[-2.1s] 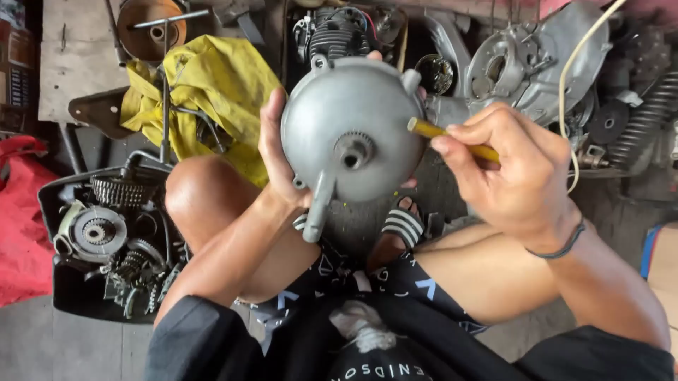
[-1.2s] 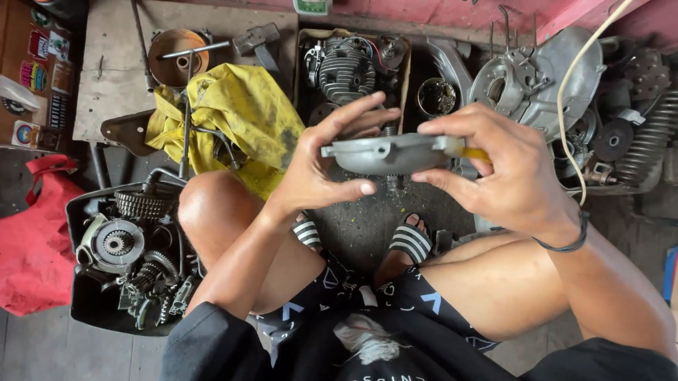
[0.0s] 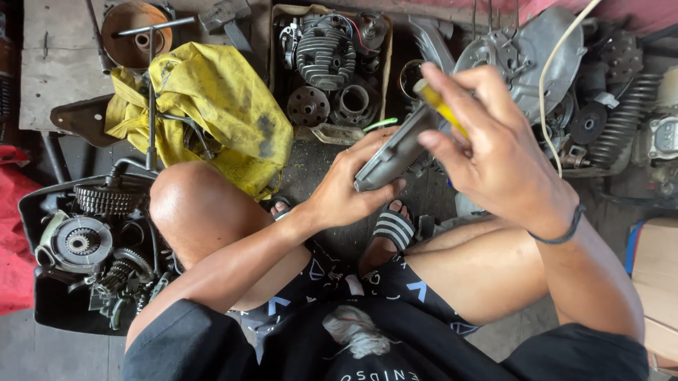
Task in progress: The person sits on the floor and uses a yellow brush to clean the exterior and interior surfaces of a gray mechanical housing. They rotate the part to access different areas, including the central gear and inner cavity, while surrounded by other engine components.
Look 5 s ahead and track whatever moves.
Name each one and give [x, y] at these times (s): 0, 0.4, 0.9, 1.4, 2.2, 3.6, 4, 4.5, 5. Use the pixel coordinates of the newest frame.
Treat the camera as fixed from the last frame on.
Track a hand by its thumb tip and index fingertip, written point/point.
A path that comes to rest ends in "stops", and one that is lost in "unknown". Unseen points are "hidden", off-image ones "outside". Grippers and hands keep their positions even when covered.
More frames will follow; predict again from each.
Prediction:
round gray metal housing cover: [396, 151] [385, 138] [384, 130] [386, 131] [381, 126] [384, 131] [388, 143] stops
yellow-handled brush: [451, 116] [453, 131] [432, 126] [431, 127] [398, 169] [417, 155] [438, 144] [446, 148] [451, 144]
left hand: [404, 183]/[410, 149] [399, 176]/[398, 143] [399, 173]/[387, 180] [398, 179]/[388, 181] [389, 170]/[384, 171] [397, 178]/[386, 171] [396, 188]/[377, 190] [398, 188]/[375, 192] [388, 201]/[393, 193]
right hand: [428, 138]/[429, 68] [435, 130]/[434, 109] [429, 134]/[427, 129] [427, 141]/[428, 125] [391, 176]/[386, 160] [415, 171]/[415, 157] [434, 154]/[434, 151] [438, 153]/[442, 149] [443, 153]/[446, 154]

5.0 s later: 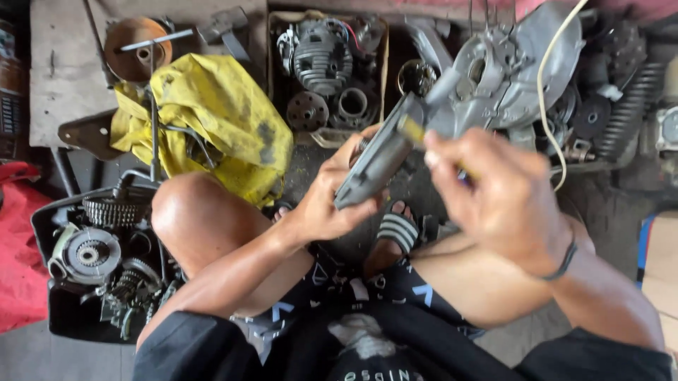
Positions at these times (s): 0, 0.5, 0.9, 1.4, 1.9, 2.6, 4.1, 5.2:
round gray metal housing cover: [380, 152] [377, 156] [375, 150] [369, 150] [375, 152] [386, 166] stops
yellow-handled brush: [439, 151] [436, 159] [452, 152] [434, 133] [454, 123] [491, 87] [483, 89] [468, 123]
left hand: [379, 208]/[387, 199] [374, 209]/[387, 195] [382, 190]/[371, 191] [383, 191]/[387, 142] [386, 194]/[391, 145] [390, 205]/[390, 203] stops
right hand: [431, 160]/[435, 161] [429, 168]/[435, 174] [433, 155]/[441, 165] [436, 134]/[436, 126] [438, 125]/[430, 111] [447, 104]/[437, 126] [429, 113]/[433, 122] [414, 150]/[413, 149]

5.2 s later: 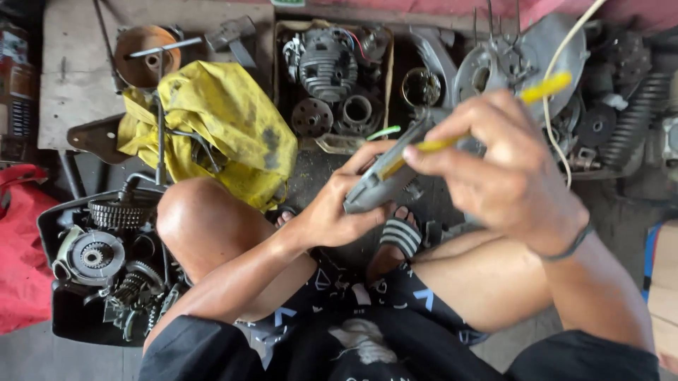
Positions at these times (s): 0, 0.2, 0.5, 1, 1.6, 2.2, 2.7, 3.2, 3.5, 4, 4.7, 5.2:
round gray metal housing cover: [389, 167] [388, 160] [376, 142] [374, 143] [374, 140] [375, 140] [371, 140] [375, 147] [373, 146] [371, 146] [377, 145] [380, 146]
yellow-handled brush: [471, 127] [466, 147] [419, 169] [394, 174] [427, 134] [399, 162] [410, 153] [421, 143] [413, 152] [424, 136] [405, 173] [400, 190]
left hand: [392, 212]/[394, 208] [392, 204]/[401, 161] [384, 189]/[389, 174] [379, 189]/[385, 176] [386, 188]/[393, 170] [386, 187]/[385, 186] [385, 183]/[384, 178] [386, 196]/[382, 183] [384, 194]/[375, 193] [384, 194]/[377, 188] [386, 196]/[388, 189] [384, 195]/[371, 200]
right hand: [417, 154]/[415, 153] [417, 157]/[412, 155] [396, 177]/[388, 158] [377, 190]/[384, 177] [413, 135]/[426, 132] [387, 175]/[389, 160] [397, 159]/[415, 159] [409, 148]/[423, 148] [400, 157]/[417, 161] [419, 141]/[423, 136] [388, 183]/[387, 164] [377, 196]/[374, 182]

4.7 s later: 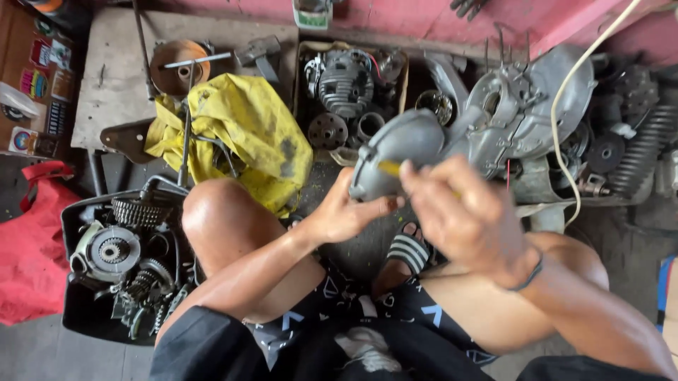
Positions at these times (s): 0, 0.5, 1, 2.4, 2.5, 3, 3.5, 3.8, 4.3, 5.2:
round gray metal housing cover: [397, 155] [399, 155] [401, 155] [398, 161] [398, 163] [395, 157] [388, 152] [401, 167] [399, 164] [382, 140]
yellow-handled brush: [424, 180] [419, 195] [422, 195] [471, 160] [452, 169] [437, 175] [507, 142] [491, 144] [478, 160] [476, 149]
left hand: [404, 202]/[405, 196] [401, 201]/[389, 206] [402, 202]/[400, 199] [404, 208]/[404, 192] [404, 208]/[408, 186] [401, 203]/[402, 140] [390, 201]/[389, 164] [402, 205]/[398, 199] [396, 182]/[430, 180] [365, 153]/[413, 149]
right hand: [406, 188]/[407, 171] [397, 199]/[394, 186] [403, 204]/[399, 182] [451, 154]/[455, 154] [442, 169]/[446, 176] [430, 176]/[434, 183] [486, 127]/[490, 120] [472, 134]/[469, 130] [472, 149]/[465, 138] [466, 153]/[466, 138]

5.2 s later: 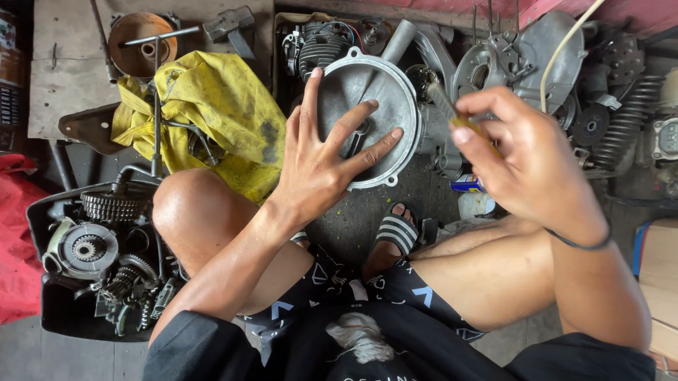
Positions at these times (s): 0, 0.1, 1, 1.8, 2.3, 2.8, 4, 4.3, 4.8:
round gray metal housing cover: [366, 121] [369, 125] [354, 136] [344, 130] [336, 130] [345, 132] [358, 143] [354, 141] [367, 156]
yellow-handled brush: [466, 128] [464, 133] [433, 149] [396, 131] [375, 152] [383, 151] [444, 139] [441, 133] [438, 113]
left hand: [348, 135]/[399, 130] [361, 140]/[404, 132] [316, 113]/[336, 89] [285, 117]/[318, 100] [278, 119]/[316, 106] [287, 113]/[324, 104] [300, 114]/[354, 109] [298, 112]/[354, 104] [322, 119]/[370, 125]
right hand: [456, 134]/[456, 116] [426, 136]/[429, 121] [399, 138]/[409, 120] [401, 148]/[390, 130] [379, 170]/[375, 155] [383, 170]/[387, 160] [417, 141]/[405, 147] [423, 130]/[423, 133] [397, 107]/[398, 111]

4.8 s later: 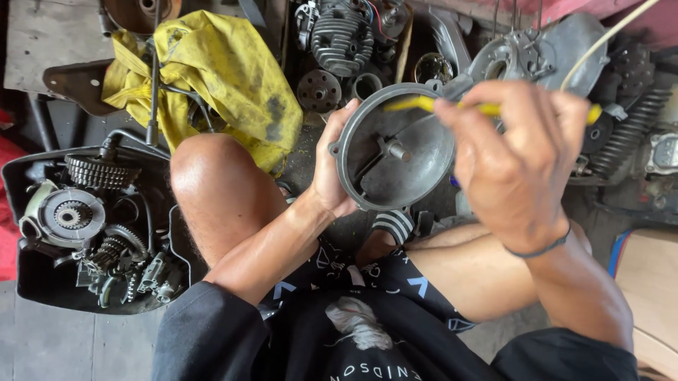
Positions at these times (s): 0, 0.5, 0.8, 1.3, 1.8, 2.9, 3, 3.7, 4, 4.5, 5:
round gray metal housing cover: [397, 146] [388, 138] [396, 139] [383, 130] [382, 130] [384, 139] [386, 143] [387, 149] [385, 147] [385, 147] [371, 136]
yellow-handled brush: [487, 108] [480, 111] [484, 107] [457, 132] [435, 176] [443, 163] [442, 178] [431, 187] [435, 174] [429, 178] [437, 148]
left hand: [353, 102]/[405, 113] [336, 93]/[396, 91] [345, 98]/[400, 100] [336, 95]/[387, 96] [340, 97]/[385, 89] [343, 106]/[389, 85] [343, 110]/[394, 87] [355, 115]/[404, 92] [354, 116]/[397, 91] [358, 125]/[395, 89] [322, 114]/[372, 92]
right hand: [442, 96]/[442, 101] [461, 91]/[469, 115] [461, 89]/[490, 126] [448, 141]/[458, 137] [425, 187]/[438, 180] [442, 175]/[454, 176] [436, 187]/[447, 186] [429, 195]/[438, 193] [433, 180]/[453, 187] [424, 183]/[433, 180] [428, 147]/[442, 152]

